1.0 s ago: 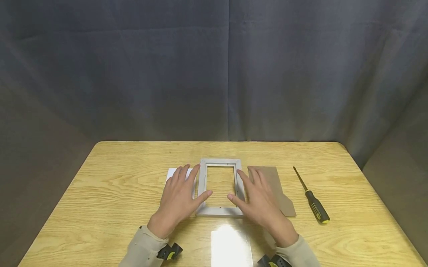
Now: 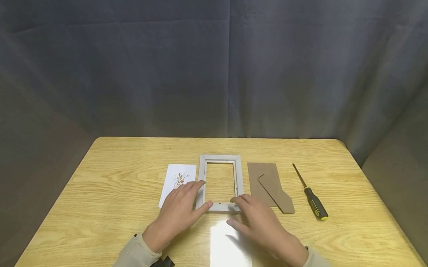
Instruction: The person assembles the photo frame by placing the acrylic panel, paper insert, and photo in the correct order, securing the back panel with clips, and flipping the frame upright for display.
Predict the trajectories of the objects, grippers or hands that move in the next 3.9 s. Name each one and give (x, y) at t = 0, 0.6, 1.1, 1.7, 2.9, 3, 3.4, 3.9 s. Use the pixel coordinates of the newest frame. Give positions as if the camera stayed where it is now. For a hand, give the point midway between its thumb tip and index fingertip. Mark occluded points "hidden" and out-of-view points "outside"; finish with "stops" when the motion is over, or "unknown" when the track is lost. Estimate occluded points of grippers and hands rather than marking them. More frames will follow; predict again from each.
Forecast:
clear acrylic panel: (230, 248) (230, 248) (230, 247) (233, 241) (239, 212) (239, 210) (240, 199) (240, 188)
left hand: (209, 189) (213, 196) (215, 198) (215, 200) (213, 196) (213, 194) (211, 191) (207, 195)
right hand: (229, 206) (227, 236) (232, 240) (235, 221) (246, 188) (246, 185) (247, 177) (246, 166)

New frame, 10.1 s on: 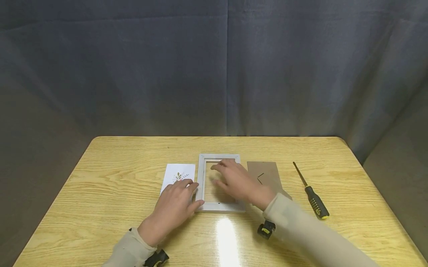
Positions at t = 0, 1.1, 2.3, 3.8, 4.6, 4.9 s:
white photo card with flower print: (177, 185) (177, 185) (177, 186) (180, 174) (183, 165) (191, 163)
left hand: (202, 190) (194, 183) (190, 186) (176, 171) (176, 164) (182, 162)
right hand: (213, 172) (214, 182) (212, 185) (217, 181) (225, 174) (229, 174)

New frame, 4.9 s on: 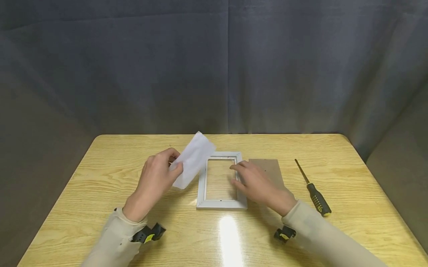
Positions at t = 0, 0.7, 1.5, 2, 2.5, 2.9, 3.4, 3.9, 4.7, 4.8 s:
white photo card with flower print: (193, 160) (213, 162) (219, 168) (221, 171) (219, 175) (221, 176) stops
left hand: (184, 160) (203, 162) (210, 167) (212, 172) (210, 179) (212, 179) (213, 181) (212, 177) (213, 182) (213, 181)
right hand: (231, 171) (238, 171) (241, 171) unknown

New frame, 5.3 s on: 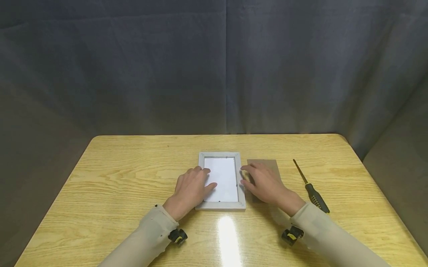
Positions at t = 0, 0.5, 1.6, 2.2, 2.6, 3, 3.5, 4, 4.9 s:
left hand: (214, 176) (217, 175) (228, 181) (233, 186) (235, 188) (235, 188) (234, 188) (232, 185) (219, 178)
right hand: (241, 172) (243, 171) (259, 172) (263, 176) (263, 176) (263, 174) (264, 172) (263, 169) (256, 170)

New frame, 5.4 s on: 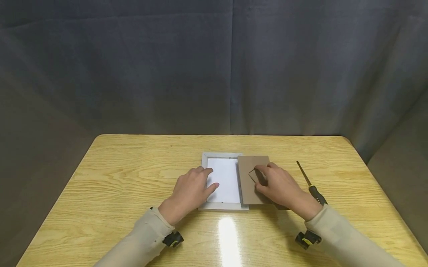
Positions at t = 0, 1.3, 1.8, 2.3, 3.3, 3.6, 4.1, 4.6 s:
brown back panel with stand: (257, 179) (241, 181) (237, 182) (230, 183) (224, 180) stops
left hand: (216, 176) (209, 186) (209, 189) stops
right hand: (255, 173) (241, 175) (236, 176) (231, 176) (224, 175) stops

